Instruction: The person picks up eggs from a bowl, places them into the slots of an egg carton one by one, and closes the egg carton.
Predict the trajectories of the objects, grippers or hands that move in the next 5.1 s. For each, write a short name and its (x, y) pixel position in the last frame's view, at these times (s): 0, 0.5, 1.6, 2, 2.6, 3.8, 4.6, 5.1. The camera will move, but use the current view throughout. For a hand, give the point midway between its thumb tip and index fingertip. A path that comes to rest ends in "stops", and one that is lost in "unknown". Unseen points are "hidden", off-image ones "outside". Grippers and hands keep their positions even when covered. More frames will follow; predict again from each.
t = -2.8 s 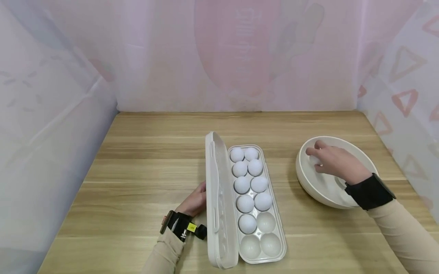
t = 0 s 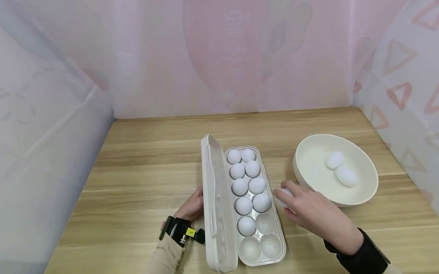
white egg: (284, 198) (277, 208) (265, 225) stops
right hand: (277, 200) (270, 211) (259, 226) (259, 223) (257, 220) (285, 183) (305, 171) (313, 165)

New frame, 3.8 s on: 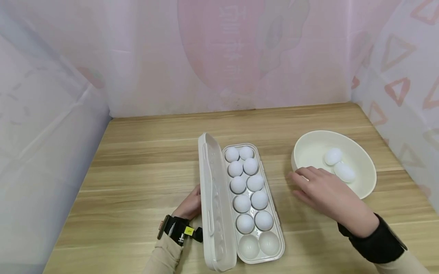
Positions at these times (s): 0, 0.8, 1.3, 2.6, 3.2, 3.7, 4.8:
right hand: (283, 181) (303, 169) (312, 162) (332, 168) (332, 171) (330, 174) (329, 170)

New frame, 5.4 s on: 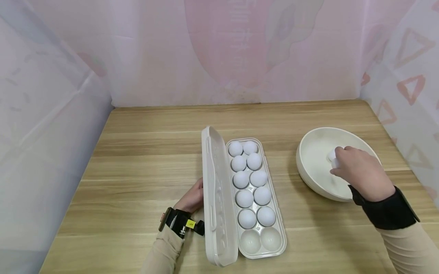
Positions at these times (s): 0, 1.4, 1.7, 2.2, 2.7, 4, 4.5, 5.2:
white egg: (338, 164) (328, 172) (323, 175) (312, 181) (299, 187) (275, 202) (267, 210) (256, 232)
right hand: (331, 167) (320, 176) (317, 179) (305, 181) (292, 188) (266, 204) (258, 211) (248, 232)

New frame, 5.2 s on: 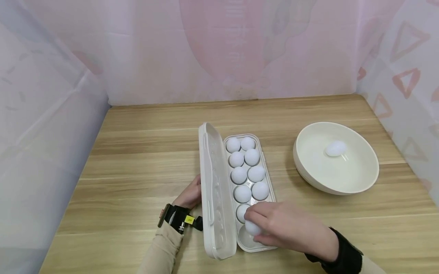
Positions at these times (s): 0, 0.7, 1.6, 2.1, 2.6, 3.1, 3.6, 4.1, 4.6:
white egg: (254, 226) (248, 235) stops
right hand: (246, 227) (242, 237) (237, 233) (237, 232) (240, 233) (255, 206) (270, 188) (284, 180) (295, 174)

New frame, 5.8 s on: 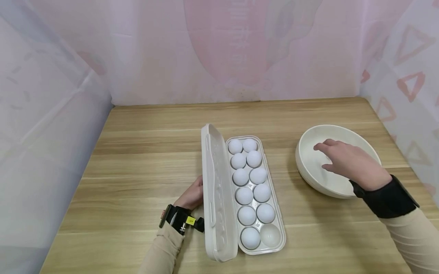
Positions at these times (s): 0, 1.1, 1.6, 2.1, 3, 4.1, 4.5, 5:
white egg: hidden (333, 153) (332, 153) (332, 153) (331, 157) (327, 159) (322, 161) (317, 165)
right hand: (314, 159) (326, 157) (326, 153) (327, 153) (322, 157) (320, 160) (317, 161) (310, 165)

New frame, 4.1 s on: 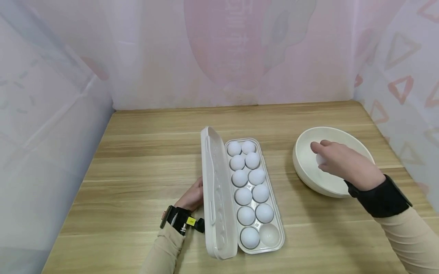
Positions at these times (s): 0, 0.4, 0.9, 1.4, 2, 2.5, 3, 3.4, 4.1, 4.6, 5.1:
white egg: (322, 159) (318, 160) (312, 165) (305, 171) (298, 180) (290, 190) (285, 202) (280, 211) (273, 227) (268, 236) (268, 237)
right hand: (316, 160) (313, 161) (307, 165) (298, 169) (291, 179) (284, 191) (278, 201) (273, 211) (266, 227) (262, 238) (259, 236)

